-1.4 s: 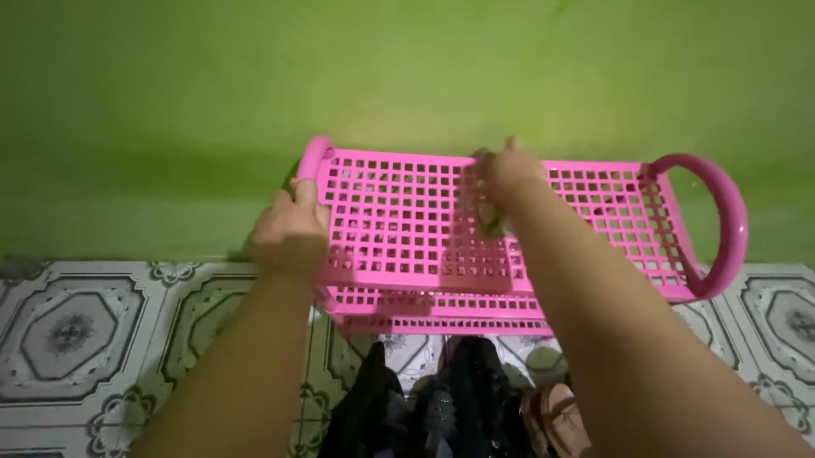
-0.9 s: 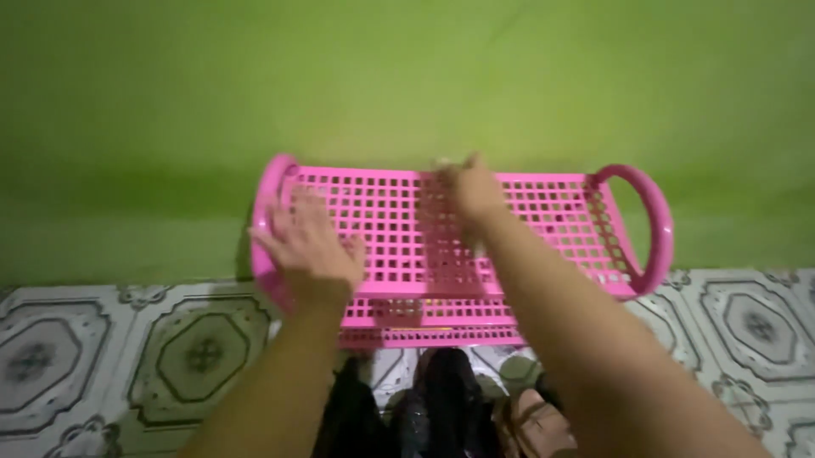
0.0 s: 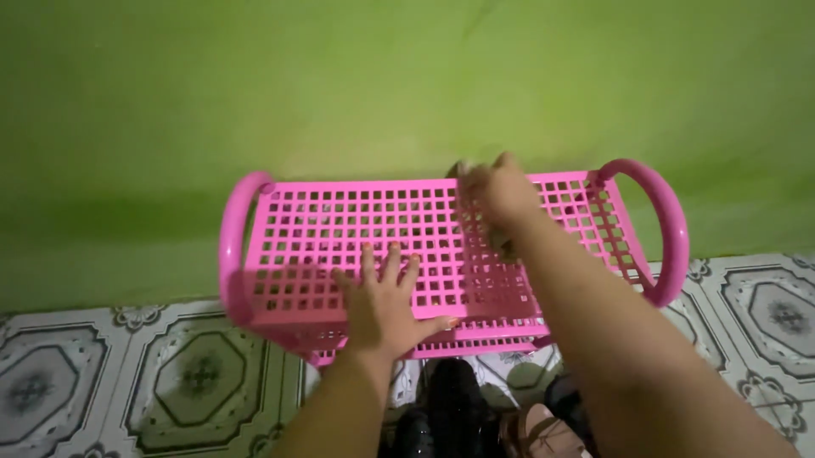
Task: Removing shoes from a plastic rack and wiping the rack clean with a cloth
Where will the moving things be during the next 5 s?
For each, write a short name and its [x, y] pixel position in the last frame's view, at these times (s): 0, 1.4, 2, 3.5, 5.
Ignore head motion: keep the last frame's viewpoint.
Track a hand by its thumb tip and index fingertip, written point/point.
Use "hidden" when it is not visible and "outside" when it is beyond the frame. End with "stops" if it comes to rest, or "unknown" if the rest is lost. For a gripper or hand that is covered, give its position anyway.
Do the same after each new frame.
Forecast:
beige cloth: [490, 223] [477, 384] [603, 345] [367, 332] [516, 315]
left hand: [455, 323]/[412, 256] [454, 323]/[412, 255] [453, 324]/[413, 255] [277, 312]/[237, 272] [257, 322]/[252, 282]
right hand: [473, 184]/[479, 176] [479, 335]/[458, 316] [601, 302]/[600, 290] [369, 306]/[364, 292] [510, 312]/[526, 295]

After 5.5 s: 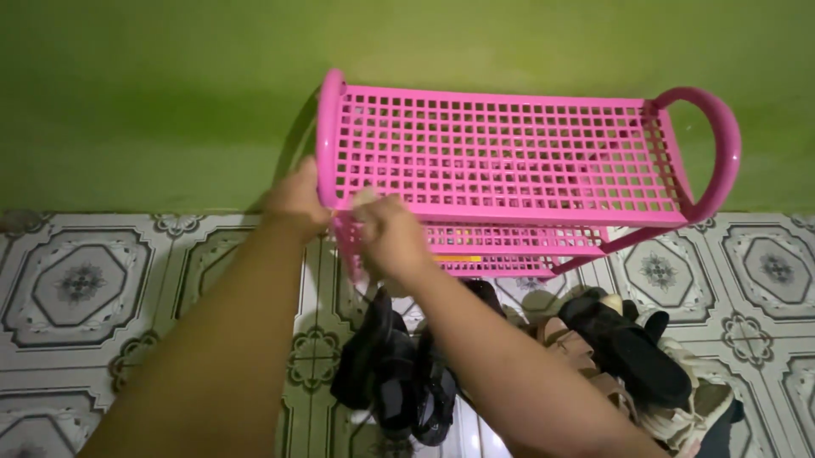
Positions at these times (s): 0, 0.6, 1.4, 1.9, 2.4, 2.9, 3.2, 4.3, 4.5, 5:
beige cloth: [365, 229] [349, 242] [431, 227] [340, 81] [328, 96] [326, 132] [326, 174] [322, 115] [320, 98] [321, 80]
left hand: [337, 207]/[330, 183] [333, 205]/[323, 169] [343, 206]/[336, 175] [351, 202]/[350, 180] [339, 201]/[340, 180] [329, 204]/[324, 184] [327, 199]/[322, 182] [339, 141]/[338, 135] [344, 147]/[336, 135] [319, 157]/[318, 165]
right hand: [367, 225]/[360, 217] [343, 219]/[340, 208] [436, 182]/[416, 164] [341, 85]/[351, 78] [315, 106]/[346, 106] [323, 167]/[334, 173] [339, 197]/[344, 192] [309, 139]/[311, 139] [307, 126]/[312, 118] [318, 79]/[309, 71]

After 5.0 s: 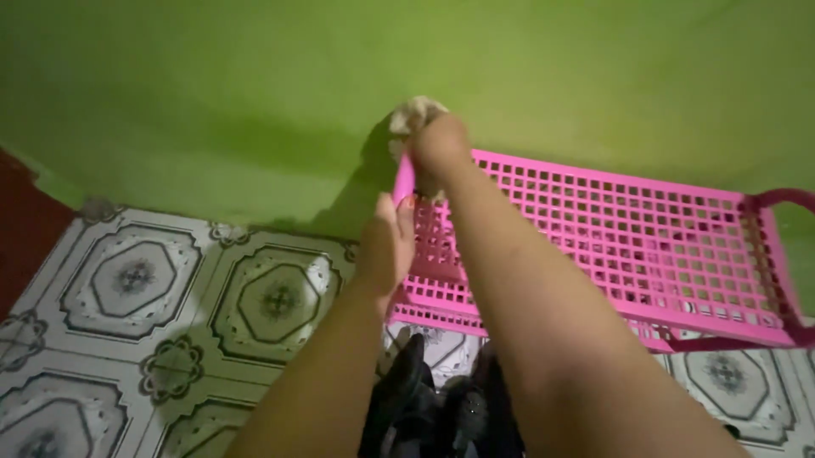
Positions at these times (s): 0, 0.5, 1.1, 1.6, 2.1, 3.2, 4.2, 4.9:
beige cloth: [414, 122] [428, 149] [524, 156] [747, 192] outside [759, 223] outside outside
left hand: [404, 201]/[399, 208] [400, 194]/[399, 202] [394, 190]/[393, 192] [402, 202]/[376, 169] [740, 336]/[734, 274] [753, 347]/[724, 263] [766, 354]/[741, 264] [763, 353]/[736, 280]
right hand: [412, 121]/[403, 111] [446, 128]/[435, 131] [548, 163]/[565, 151] [814, 193]/[810, 186] outside [764, 201]/[752, 192] [813, 319]/[773, 303] outside

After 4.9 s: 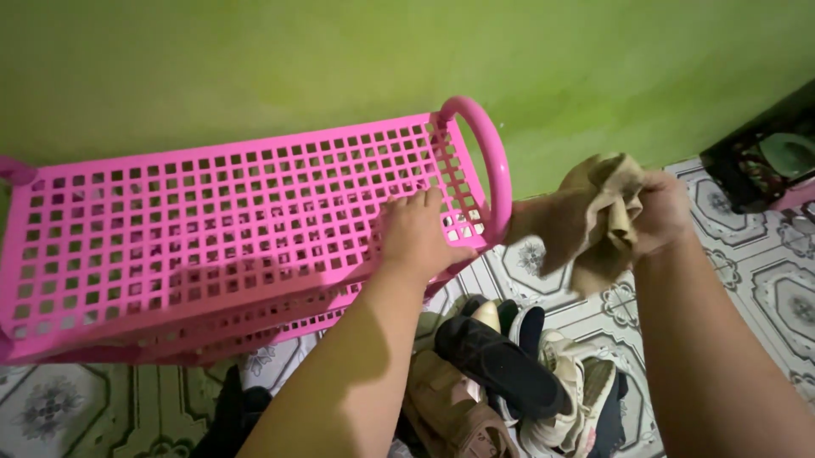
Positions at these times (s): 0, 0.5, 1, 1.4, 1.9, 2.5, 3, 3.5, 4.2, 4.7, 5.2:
beige cloth: [596, 219] [503, 161] [463, 102] [463, 86] [477, 111] [483, 239] [419, 245] [402, 265] [421, 254] [343, 271] [435, 249]
left hand: [473, 256]/[437, 201] [467, 257]/[438, 200] [450, 249]/[430, 201] [462, 247]/[434, 205] [450, 251]/[438, 206] [428, 255]/[429, 207] [350, 253]/[354, 238] [315, 343]/[259, 292] [305, 339]/[287, 291] [296, 344]/[277, 291] [304, 343]/[278, 292]
right hand: [634, 175]/[609, 180] [497, 188]/[499, 171] [462, 117]/[463, 99] [447, 105]/[462, 99] [472, 128]/[463, 119] [468, 258]/[469, 236] [387, 265]/[383, 240] [381, 290]/[390, 265] [374, 281]/[384, 271] [334, 304]/[337, 302] [474, 264]/[469, 259]

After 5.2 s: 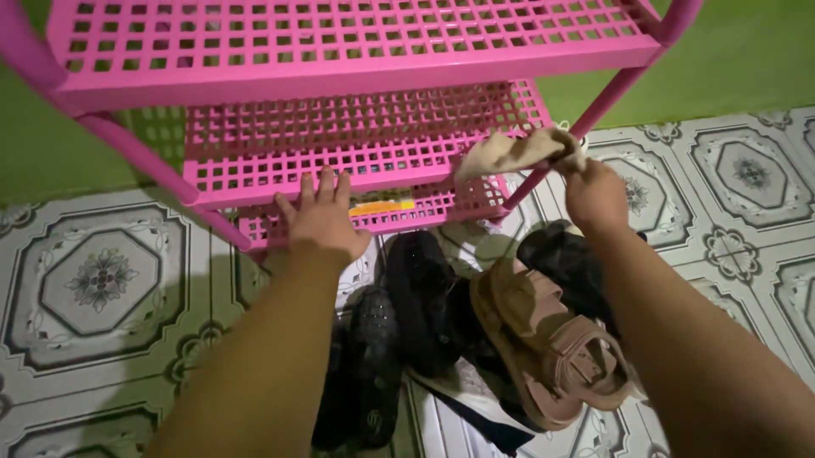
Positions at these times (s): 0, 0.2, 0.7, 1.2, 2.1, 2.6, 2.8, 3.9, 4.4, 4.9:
beige cloth: [522, 153] [514, 147] [503, 137] [506, 138] [511, 140] [421, 172] [479, 153] [519, 134] [384, 159] [394, 159]
left hand: [366, 233]/[342, 172] [379, 222]/[344, 172] [366, 187]/[346, 180] [374, 196]/[345, 190] [389, 180]/[351, 174] [357, 182]/[357, 184] [357, 178]/[357, 180] [350, 183]/[352, 185] [342, 184]/[344, 182] [202, 202]/[207, 189]
right hand: [571, 171]/[562, 168] [559, 141]/[569, 116] [513, 96]/[503, 92] [508, 75]/[505, 78] [517, 160]/[498, 141] [426, 191]/[430, 155] [502, 157]/[494, 142] [504, 163]/[517, 153] [386, 188]/[397, 149] [405, 168]/[404, 151]

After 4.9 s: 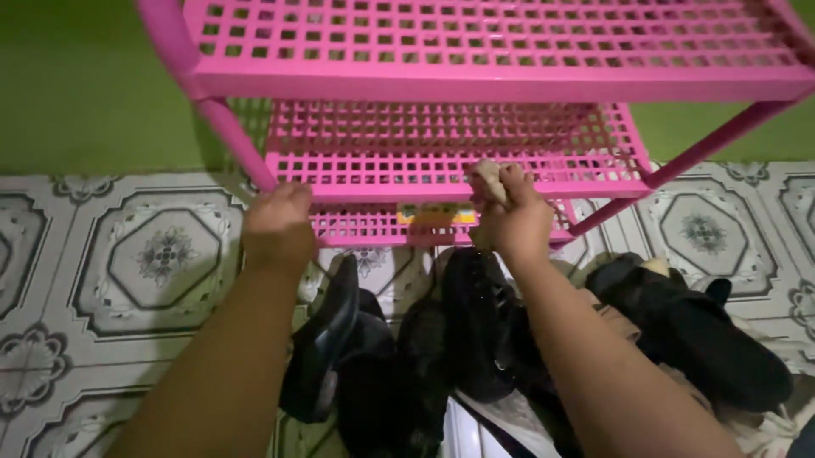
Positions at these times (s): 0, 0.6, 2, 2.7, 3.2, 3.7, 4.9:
beige cloth: [488, 186] [325, 176] [314, 197] [296, 151] [270, 173] [309, 205] [324, 245]
left hand: [299, 211]/[302, 199] [307, 221]/[310, 202] [295, 212]/[301, 199] [277, 193]/[265, 199] [264, 193]/[258, 181] [271, 191]/[252, 189] [273, 179]/[247, 174]
right hand: [498, 196]/[498, 178] [349, 200]/[334, 159] [330, 225]/[322, 190] [288, 157]/[294, 158] [257, 148]/[235, 160] [339, 216]/[321, 206] [329, 258]/[326, 242]

